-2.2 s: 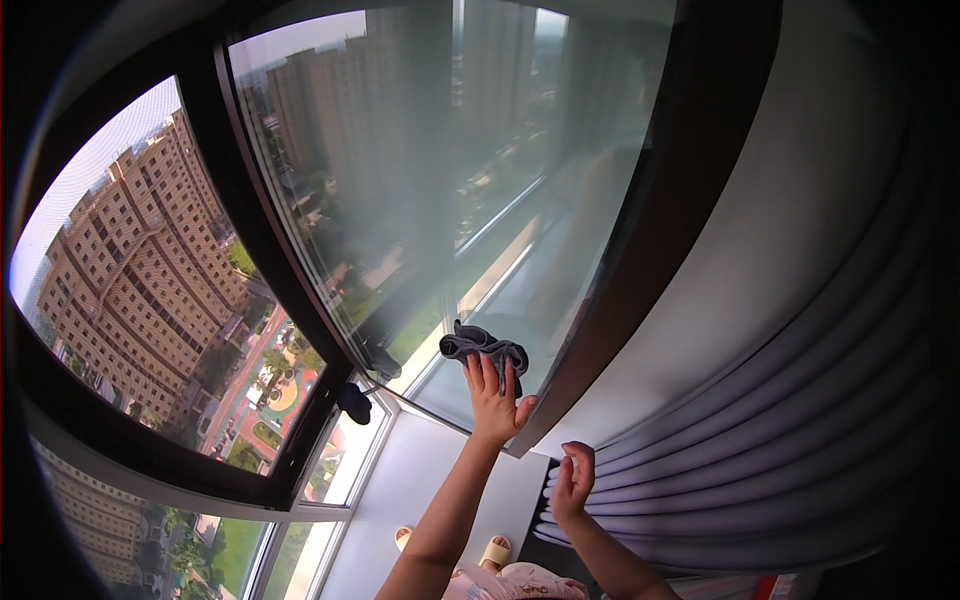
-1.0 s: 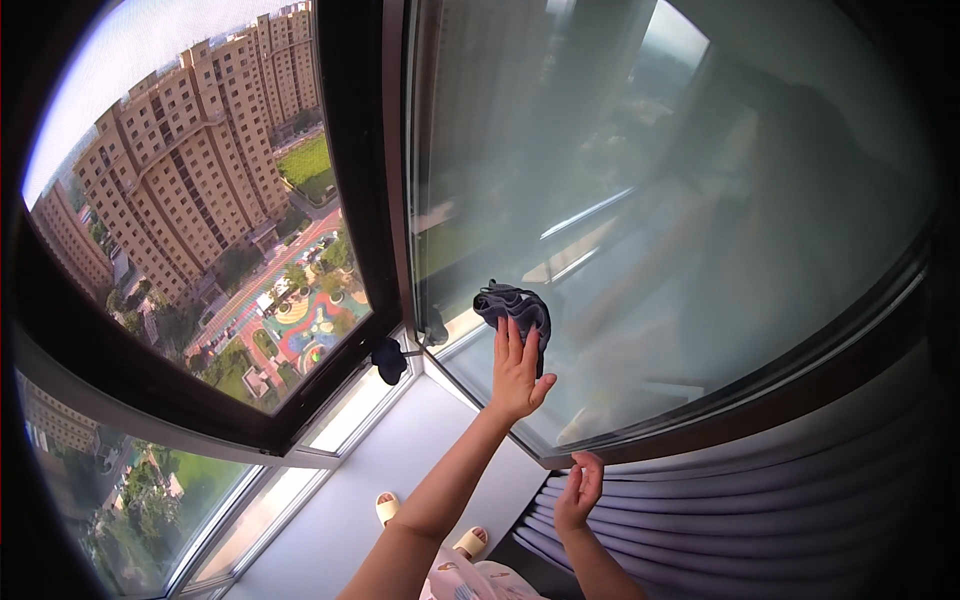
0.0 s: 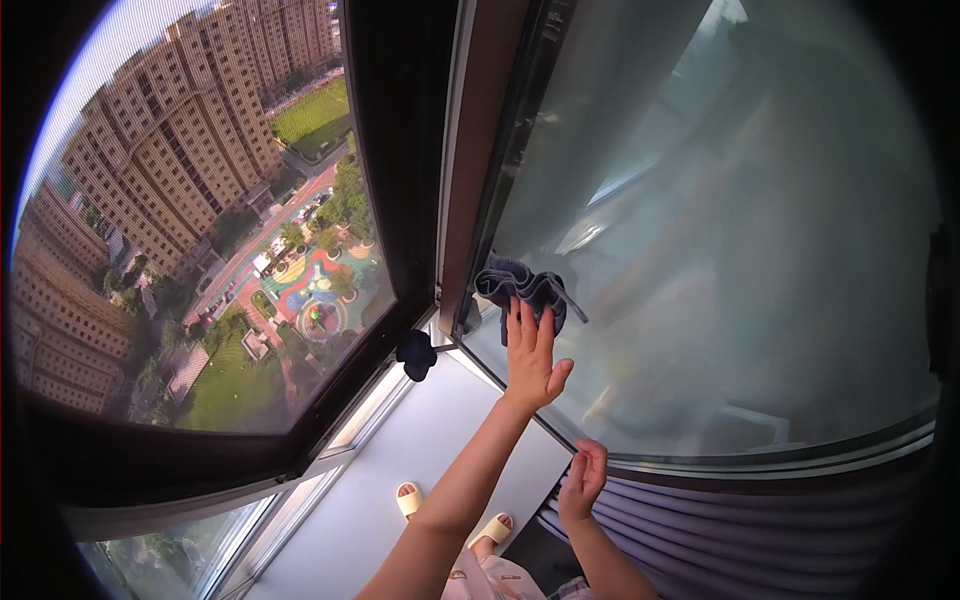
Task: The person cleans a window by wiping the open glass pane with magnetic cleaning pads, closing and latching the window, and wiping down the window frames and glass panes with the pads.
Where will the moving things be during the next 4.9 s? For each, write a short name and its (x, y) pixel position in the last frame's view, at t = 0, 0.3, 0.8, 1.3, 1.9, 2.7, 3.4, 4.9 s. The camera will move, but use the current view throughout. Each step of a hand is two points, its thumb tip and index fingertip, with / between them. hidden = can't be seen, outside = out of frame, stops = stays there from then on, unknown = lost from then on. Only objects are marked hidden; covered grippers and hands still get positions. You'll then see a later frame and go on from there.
dark gray-blue cleaning cloth: (523, 294) (452, 314) (457, 346) (417, 445) (410, 457) (572, 507) outside outside
black cleaning cloth: (415, 354) (415, 354) (415, 354) (415, 354) (465, 419) (694, 495) outside (304, 485)
hinged window sash with glass pane: (690, 255) (690, 255) (690, 255) (690, 255) (690, 255) (670, 203) (561, 238) (237, 136)
left hand: (571, 357)/(541, 305) (489, 342)/(467, 318) (479, 366)/(464, 347) (412, 453)/(417, 433) (396, 465)/(404, 449) (549, 518)/(569, 500) outside outside
right hand: (579, 454)/(579, 445) (561, 466)/(560, 458) (561, 473)/(561, 465) (439, 376)/(446, 369) (474, 425)/(491, 414) (715, 476)/(744, 423) (595, 581)/(601, 566) (237, 502)/(243, 483)

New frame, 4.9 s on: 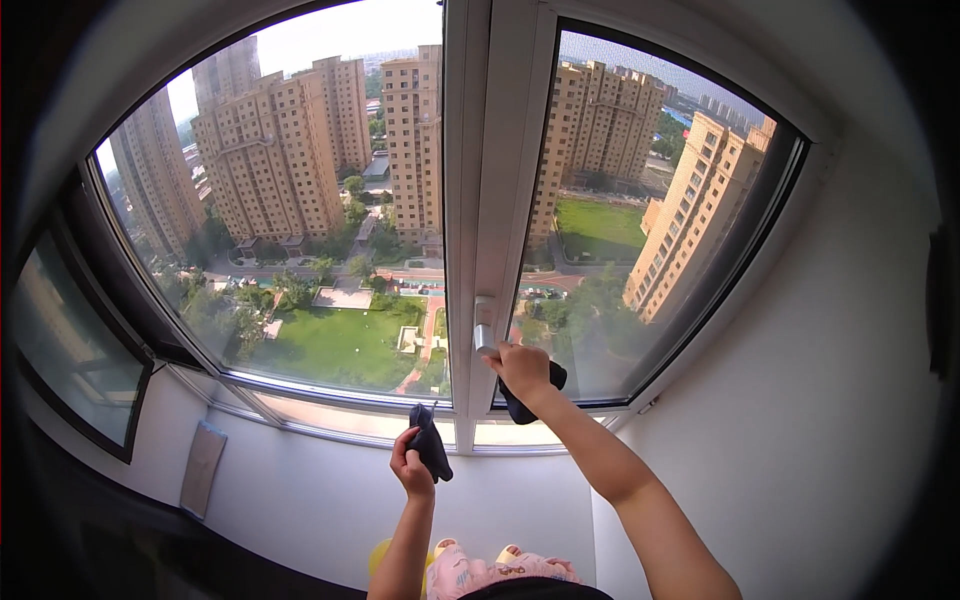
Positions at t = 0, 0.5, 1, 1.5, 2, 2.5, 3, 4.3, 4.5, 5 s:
dark gray-blue cleaning cloth: (429, 444) (463, 434) (488, 365) (489, 263) (553, 258) (638, 265) (636, 285) (453, 344) (449, 341) (517, 354)
black cleaning cloth: (531, 393) (501, 397) (558, 314) (550, 92) (620, 91) (764, 158) (769, 194) (542, 125) (529, 226) (541, 332)
hinged window sash with glass pane: (638, 240) (639, 241) (637, 216) stops
left hand: (412, 454)/(417, 433) (448, 441)/(447, 416) (470, 377)/(471, 352) (472, 279)/(470, 248) (537, 274)/(538, 245) (623, 277)/(624, 253) (620, 297)/(622, 274) (435, 359)/(433, 333) (428, 356)/(429, 330) (499, 363)/(503, 339)
right hand: (488, 364)/(504, 361) (494, 361)/(507, 356) (565, 307)/(579, 287) (550, 59)/(564, 44) (626, 79)/(624, 60) (767, 150)/(774, 129) (773, 184)/(787, 167) (542, 103)/(561, 68) (517, 215)/(528, 181) (550, 326)/(560, 304)

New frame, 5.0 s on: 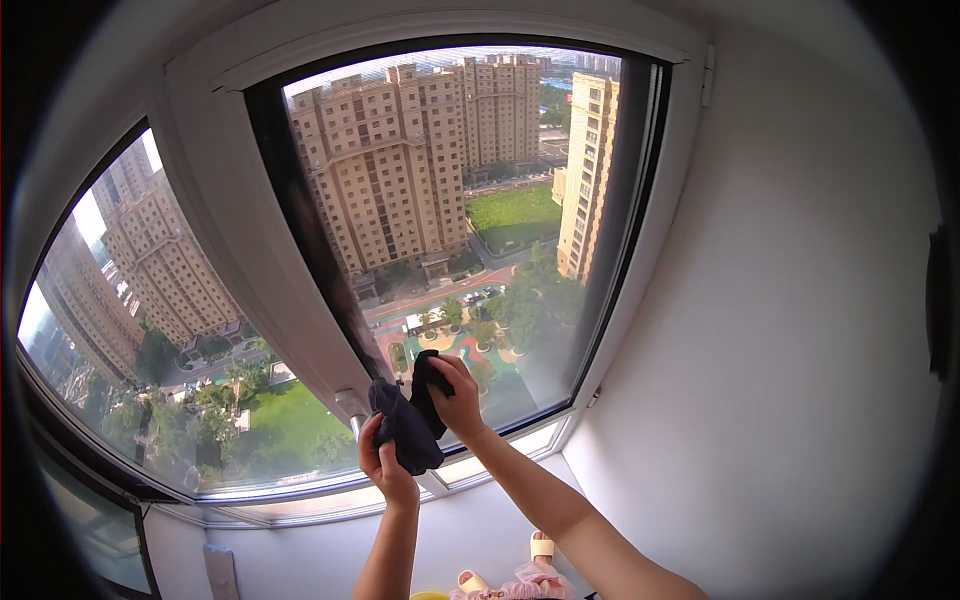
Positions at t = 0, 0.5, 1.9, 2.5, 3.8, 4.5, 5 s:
dark gray-blue cleaning cloth: (403, 427) (555, 357) (507, 332) (437, 367) (341, 437) (336, 468) (373, 499)
black cleaning cloth: (430, 388) (707, 139) (698, 74) (554, 27) (317, 279) (385, 418) (425, 459)
left hand: (389, 441)/(384, 417) (537, 370)/(534, 346) (488, 350)/(484, 326) (416, 386)/(407, 362) (326, 453)/(315, 431) (320, 478)/(317, 458) (388, 480)/(384, 438)
right hand: (435, 381)/(434, 358) (685, 120)/(700, 100) (683, 37)/(682, 22) outside (287, 299)/(257, 272) (391, 387)/(375, 373) (421, 430)/(397, 424)

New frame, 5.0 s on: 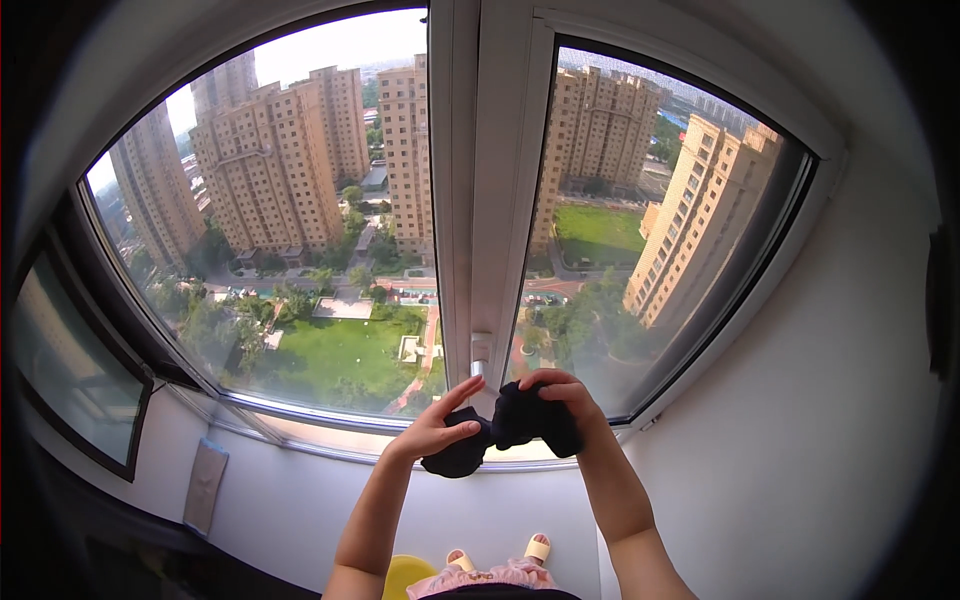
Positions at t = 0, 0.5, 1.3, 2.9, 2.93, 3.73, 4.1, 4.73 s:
dark gray-blue cleaning cloth: (456, 447) (476, 430) (473, 452) (443, 357) (444, 358) (419, 406) (409, 432) (424, 410)
black cleaning cloth: (535, 418) (552, 415) (534, 402) outside outside (500, 213) (489, 326) (457, 66)
left hand: (481, 432)/(488, 391) (500, 421)/(505, 375) (496, 416)/(496, 409) (401, 331)/(413, 327) (402, 333)/(413, 328) (377, 386)/(390, 380) (368, 409)/(378, 404) (383, 390)/(394, 383)
right hand: (541, 390)/(520, 379) (538, 405)/(540, 405) (551, 377)/(546, 368) outside outside (487, 238)/(470, 203) (481, 341)/(467, 322) (472, 104)/(467, 59)

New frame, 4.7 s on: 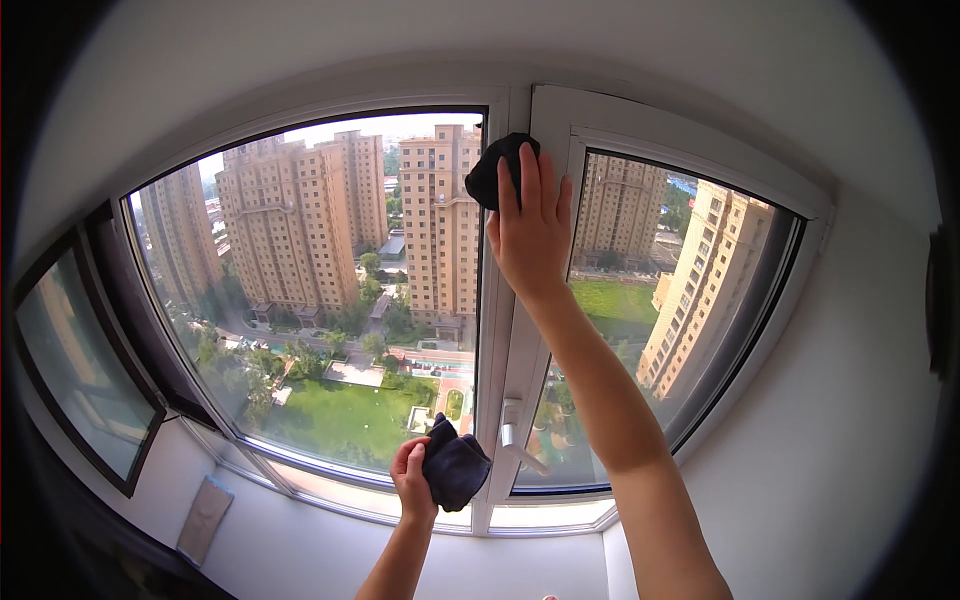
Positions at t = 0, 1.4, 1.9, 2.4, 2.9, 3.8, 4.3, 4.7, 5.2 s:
dark gray-blue cleaning cloth: (454, 465) (452, 482) (459, 493) (463, 527) (474, 534) (485, 477) (483, 527) (509, 537) (564, 544)
black cleaning cloth: (501, 171) (496, 391) (504, 401) (521, 440) (517, 448) (517, 457) (498, 501) (551, 504) (631, 493)
left hand: (418, 445)/(428, 439) (418, 462)/(428, 457) (423, 471)/(433, 468) (436, 506)/(444, 505) (449, 513)/(456, 513) (492, 479)/(478, 467) (476, 511)/(472, 510) (499, 519)/(497, 520) (555, 525)/(552, 526)
right hand: (511, 203)/(509, 166) (499, 404)/(485, 387) (517, 414)/(501, 398) (528, 455)/(522, 433) (522, 460)/(516, 448) (518, 469)/(519, 455) (498, 509)/(500, 504) (553, 509)/(552, 507) (632, 502)/(634, 496)

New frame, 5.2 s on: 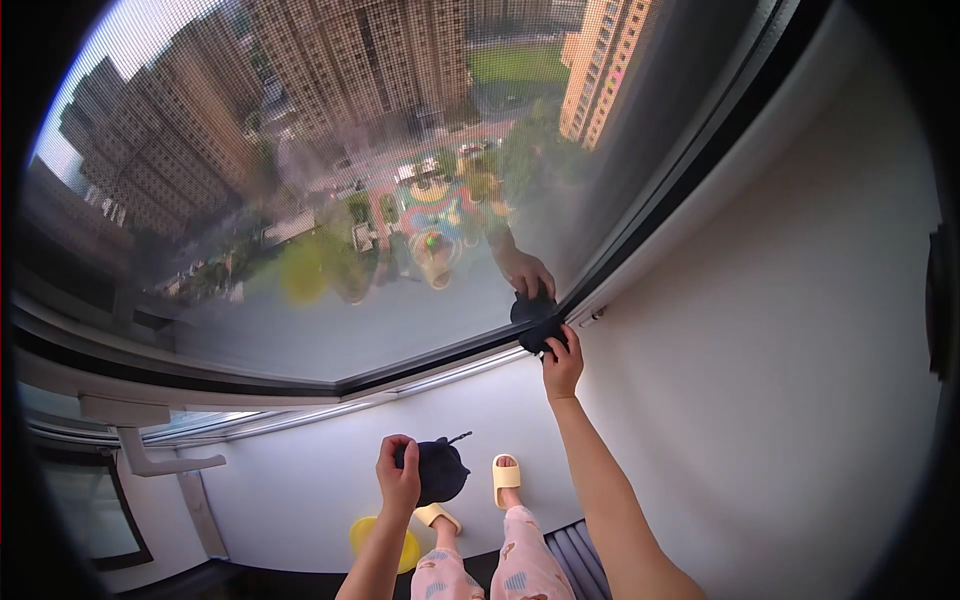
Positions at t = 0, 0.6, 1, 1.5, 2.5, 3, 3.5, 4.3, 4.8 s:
dark gray-blue cleaning cloth: (435, 471) (433, 472) (429, 471) (428, 467) (546, 500) (579, 518) (595, 505) stops
black cleaning cloth: (543, 333) (573, 326) (596, 317) (555, 346) (541, 399) (689, 245) (588, 316) (690, 252) (607, 326)
left hand: (410, 443)/(409, 443) (401, 445)/(403, 447) (403, 443)/(404, 446) (407, 438)/(408, 440) (544, 406)/(539, 378) (697, 265)/(718, 218) (599, 334)/(604, 305) (693, 291)/(715, 251) (600, 339)/(607, 308)
right hand: (549, 346)/(549, 339) (570, 329)/(580, 322) (586, 323)/(601, 309) (555, 345)/(566, 330) (558, 478)/(570, 399) (577, 497)/(567, 455) (596, 491)/(586, 454) stops

